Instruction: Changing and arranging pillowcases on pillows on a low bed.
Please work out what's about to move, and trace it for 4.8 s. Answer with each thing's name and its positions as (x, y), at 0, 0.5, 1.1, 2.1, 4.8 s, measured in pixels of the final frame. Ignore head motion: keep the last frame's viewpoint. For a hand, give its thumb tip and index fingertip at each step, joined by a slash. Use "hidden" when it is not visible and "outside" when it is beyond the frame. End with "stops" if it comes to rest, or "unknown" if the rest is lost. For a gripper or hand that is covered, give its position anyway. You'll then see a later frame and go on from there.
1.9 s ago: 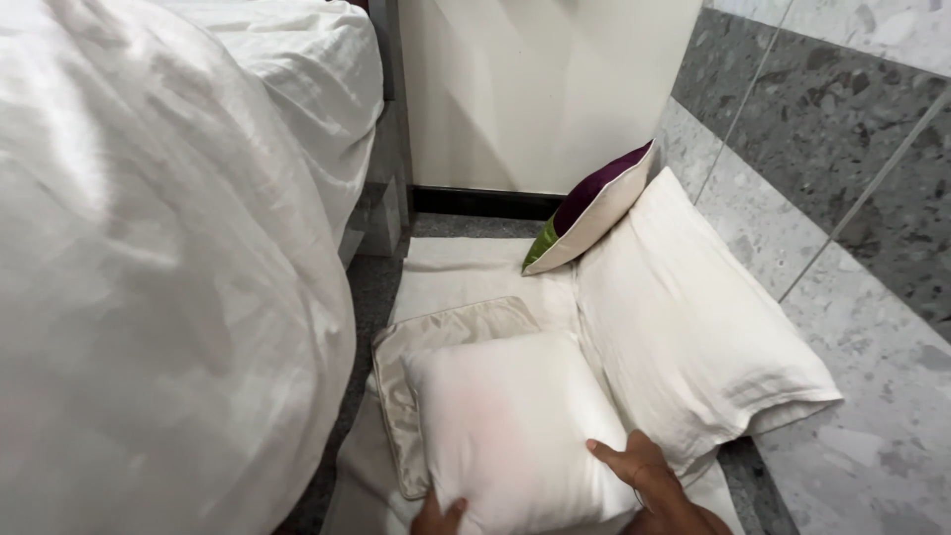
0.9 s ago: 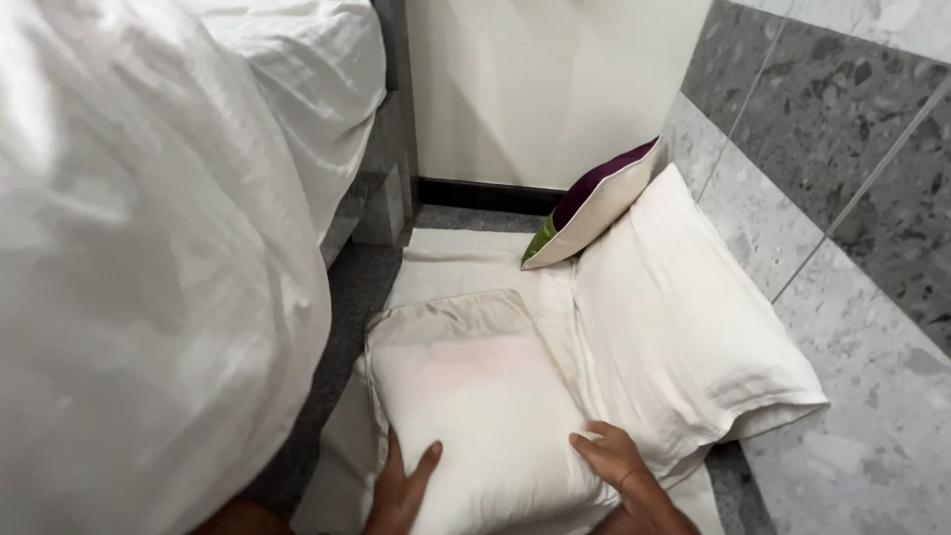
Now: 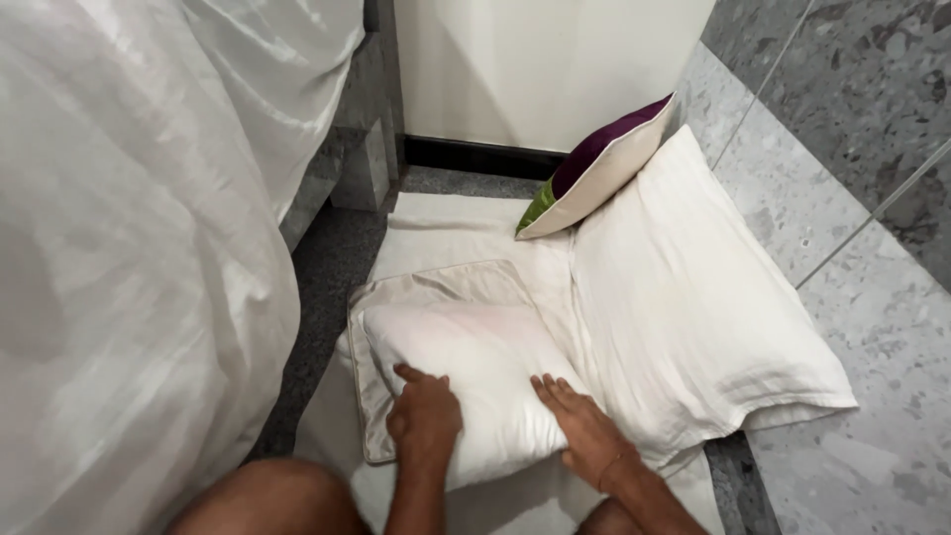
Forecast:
white cushion insert with pink stain: (473, 389) (494, 430) (504, 435) (518, 437) (468, 464)
beige satin cushion cover: (434, 294) (434, 294) (434, 294) (436, 332) hidden
left hand: (445, 368)/(393, 357) (408, 408)/(397, 407) (409, 369)/(395, 359) (383, 388)/(382, 386) unknown
right hand: (569, 447)/(536, 373) (578, 472)/(525, 412) (575, 511)/(560, 439) (612, 507)/(624, 448) (502, 404)/(513, 400)

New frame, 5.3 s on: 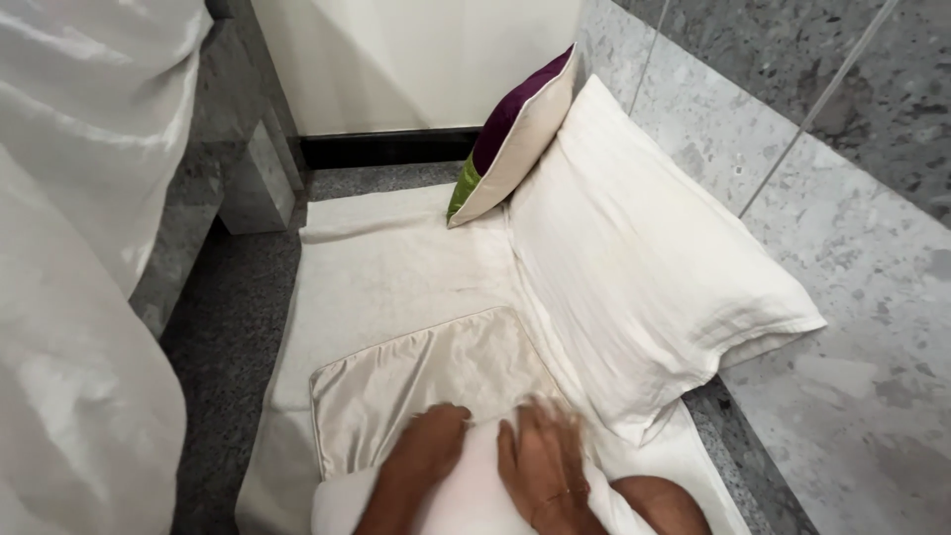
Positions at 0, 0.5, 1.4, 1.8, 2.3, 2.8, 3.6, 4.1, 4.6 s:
white cushion insert with pink stain: (473, 498) (476, 503) (466, 496) (458, 501) (492, 492) (499, 490) (512, 491) (479, 503) (492, 498)
left hand: (454, 422)/(461, 414) (481, 434)/(478, 432) (430, 420)/(412, 413) (372, 447)/(374, 432) (357, 439)/(375, 426) (366, 451)/(379, 441) (372, 490)/(377, 443) (377, 490)/(372, 441) (475, 438)/(462, 431)
right hand: (496, 429)/(512, 411) (522, 444)/(540, 411) (537, 405)/(521, 386) (522, 398)/(510, 383) (347, 520)/(392, 453) (418, 430)/(424, 443) (398, 449)/(399, 448) (532, 413)/(537, 397) (555, 413)/(555, 416)

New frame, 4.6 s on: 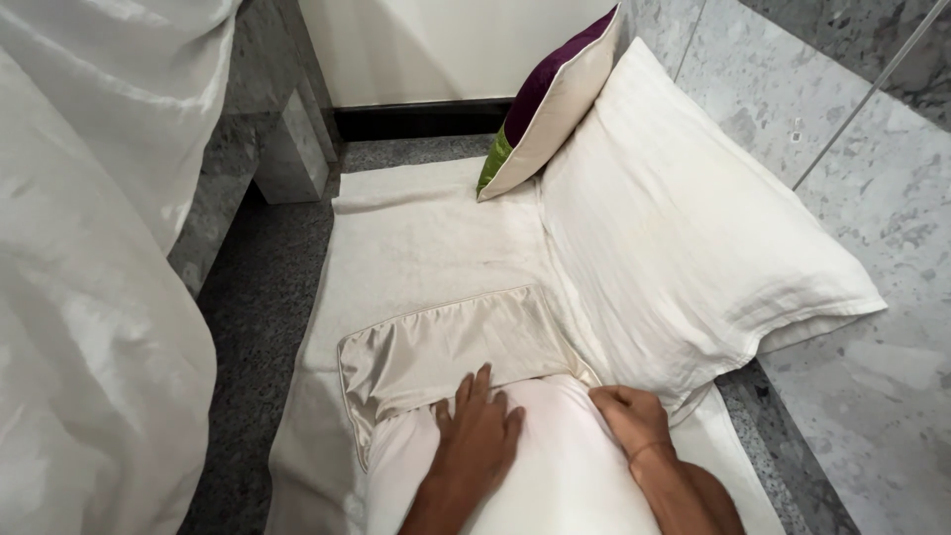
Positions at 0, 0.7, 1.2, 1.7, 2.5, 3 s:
white cushion insert with pink stain: (528, 473) (519, 481) (502, 470) (516, 465) stops
left hand: (512, 413)/(499, 406) (548, 442)/(578, 407) (434, 409)/(416, 421) (406, 413)/(400, 406) (376, 440)/(370, 433) (381, 442)/(381, 440)
right hand: (593, 395)/(592, 399) (590, 445)/(567, 431) (599, 429)/(575, 386) (431, 444)/(436, 428) (422, 426)/(435, 419) (426, 409)/(432, 412)

